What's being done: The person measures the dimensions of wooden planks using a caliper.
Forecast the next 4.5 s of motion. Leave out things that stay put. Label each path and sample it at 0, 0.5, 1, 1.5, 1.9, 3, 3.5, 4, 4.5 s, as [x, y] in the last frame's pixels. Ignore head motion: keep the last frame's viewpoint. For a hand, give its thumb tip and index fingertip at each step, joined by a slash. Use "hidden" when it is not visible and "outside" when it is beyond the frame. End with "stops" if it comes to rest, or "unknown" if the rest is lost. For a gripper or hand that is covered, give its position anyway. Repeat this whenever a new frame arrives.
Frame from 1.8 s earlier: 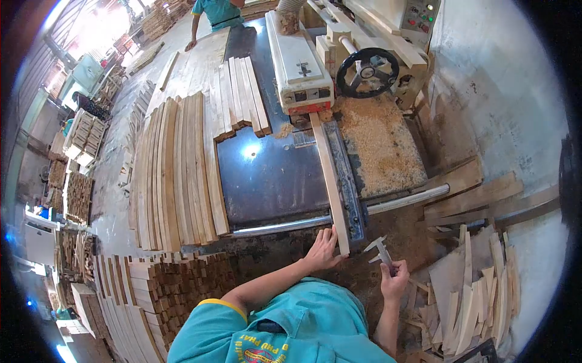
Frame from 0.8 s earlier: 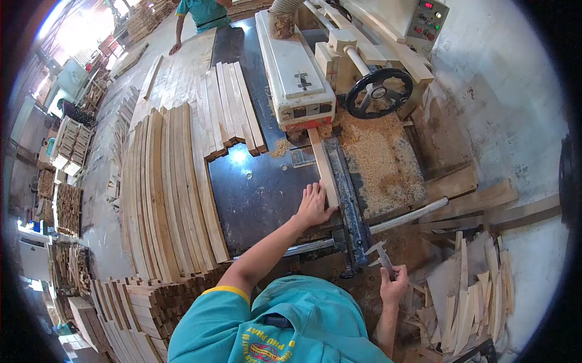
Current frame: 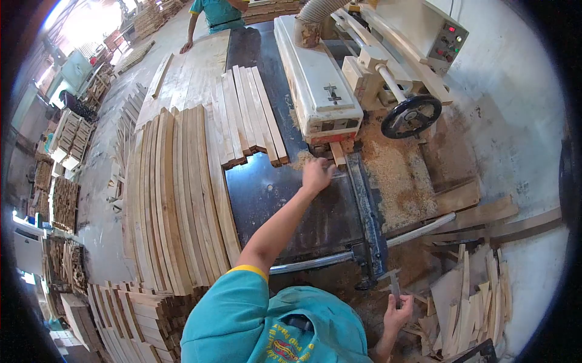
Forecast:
metal caliper: [395, 288] [391, 292] [390, 297] [390, 297] [386, 296] [375, 298] [376, 297] [373, 296] [363, 294]
wooden plank: [270, 113] [273, 107] [272, 129] [276, 186] [278, 230] [273, 250] [290, 247] [286, 247] [290, 254]
left hand: [334, 171]/[324, 157] [296, 144]/[286, 138] [276, 155]/[288, 161] [283, 241]/[291, 237] [291, 284]/[300, 280] [282, 300]/[292, 291] [304, 295]/[309, 291] [297, 293]/[308, 282] [305, 294]/[301, 283]
right hand: [391, 294]/[400, 300] [389, 299]/[395, 307] [388, 304]/[395, 309] [390, 306]/[398, 306] [387, 305]/[396, 304] [376, 306]/[386, 303] [376, 304]/[387, 301] [375, 304]/[385, 300] [367, 303]/[375, 293]

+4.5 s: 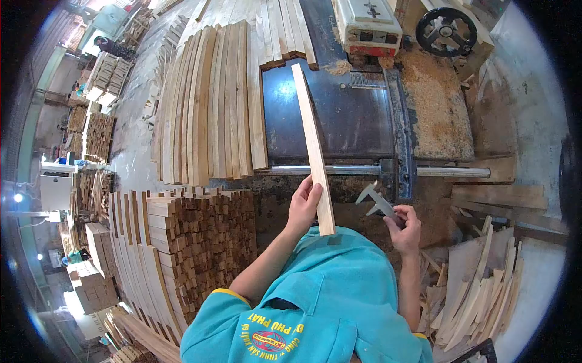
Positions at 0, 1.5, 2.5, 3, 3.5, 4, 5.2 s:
metal caliper: [383, 205] [339, 193] [336, 191] [337, 190] [340, 191] [347, 195] [415, 223]
wooden plank: [313, 145] [319, 172] [310, 176] [312, 176] [317, 177] [324, 180] [370, 153]
left hand: [319, 185]/[319, 176] [329, 212]/[329, 204] [300, 212]/[323, 213] [301, 210]/[321, 202] [308, 215]/[317, 190] [314, 217]/[327, 202] [374, 205]/[365, 174]
right hand: [386, 217]/[397, 209] [355, 200]/[356, 184] [347, 199]/[356, 183] [349, 200]/[359, 188] [351, 201]/[363, 188] [356, 205]/[368, 192] [414, 231]/[425, 230]

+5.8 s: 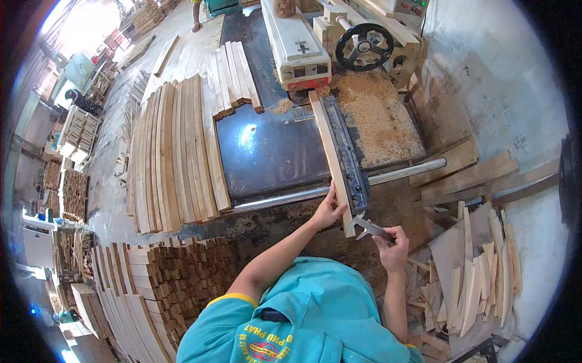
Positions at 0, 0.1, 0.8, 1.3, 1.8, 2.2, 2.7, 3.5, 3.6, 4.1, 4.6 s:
metal caliper: [373, 229] [373, 228] [362, 207] [343, 200] [343, 205] [347, 202] [348, 203] [342, 205] stops
wooden plank: [332, 162] [333, 161] [326, 180] [322, 192] [324, 197] [324, 195] [324, 195] [325, 197] [325, 197] [323, 197] [319, 198]
left hand: [346, 205]/[331, 180] [347, 204]/[333, 179] [331, 222]/[316, 195] [325, 235]/[313, 205] [328, 238]/[318, 209] [328, 237]/[317, 208] [326, 236]/[314, 207] [328, 235]/[318, 206] [328, 235]/[318, 207] [325, 234]/[317, 208] [310, 238]/[322, 215]
right hand: [373, 236]/[385, 232] [374, 236]/[385, 233] [369, 217]/[378, 208] [352, 209]/[358, 193] [352, 214]/[361, 199] [355, 210]/[363, 196] [355, 213]/[364, 201] [351, 215]/[368, 204] [350, 215]/[368, 204] [350, 212]/[363, 198] [352, 214]/[360, 202]

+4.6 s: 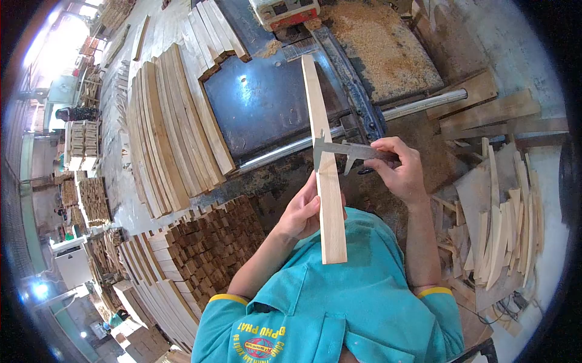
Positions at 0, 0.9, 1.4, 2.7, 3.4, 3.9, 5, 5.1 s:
metal caliper: [353, 151] [364, 144] [365, 150] [369, 159] [421, 162] [455, 212] [466, 233] [466, 234]
wooden plank: [323, 147] [312, 152] [325, 153] [329, 154] [359, 161] [388, 216] [414, 235] [414, 236]
left hand: [317, 200]/[330, 166] [297, 195]/[327, 163] [335, 197]/[329, 173] [336, 199]/[324, 170] [384, 182]/[379, 173] [426, 232]/[421, 221] [432, 261]/[425, 251] [432, 261]/[425, 252]
right hand: [367, 162]/[375, 145] [375, 160]/[386, 143] [376, 164]/[386, 151] [379, 172]/[387, 159] [414, 184]/[427, 166] [443, 225]/[456, 219] [450, 243]/[463, 242] [452, 243]/[465, 241]

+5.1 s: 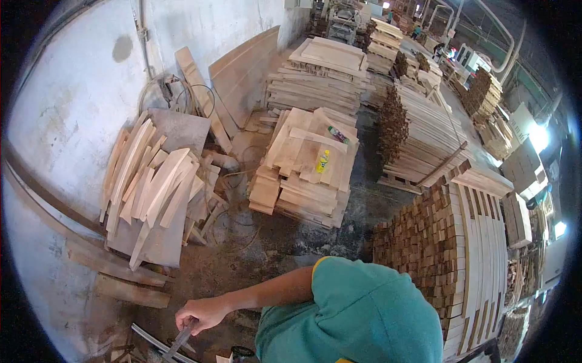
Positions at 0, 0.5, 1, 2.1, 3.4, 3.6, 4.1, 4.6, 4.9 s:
metal caliper: [181, 338] [183, 336] [185, 342] outside outside outside outside outside outside
wooden plank: [224, 359] [226, 356] [230, 357] outside outside outside outside outside outside
left hand: [215, 331]/[221, 318] [219, 329]/[227, 315] [221, 332]/[230, 316] outside outside outside outside outside outside
right hand: [194, 337]/[182, 329] [198, 334]/[186, 327] [199, 338]/[187, 331] outside outside outside outside stops

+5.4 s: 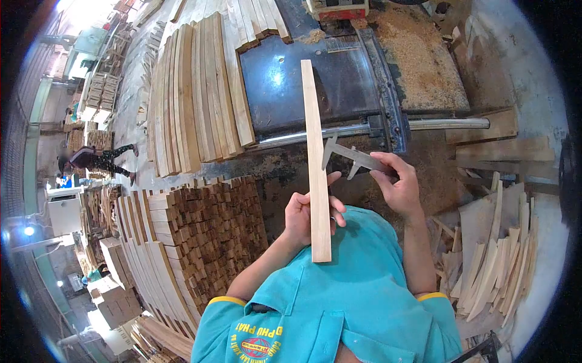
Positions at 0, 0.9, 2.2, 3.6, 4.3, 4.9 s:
metal caliper: [359, 158] [341, 172] [366, 155] [356, 163] stops
wooden plank: [316, 153] [320, 158] [334, 154] stops
left hand: [307, 195]/[335, 174] [312, 196]/[340, 203] [335, 191]/[340, 181] [336, 194]/[341, 184] stops
right hand: [373, 173]/[374, 155] [354, 181]/[367, 169] [378, 166]/[384, 151] [367, 172]/[380, 161] stops

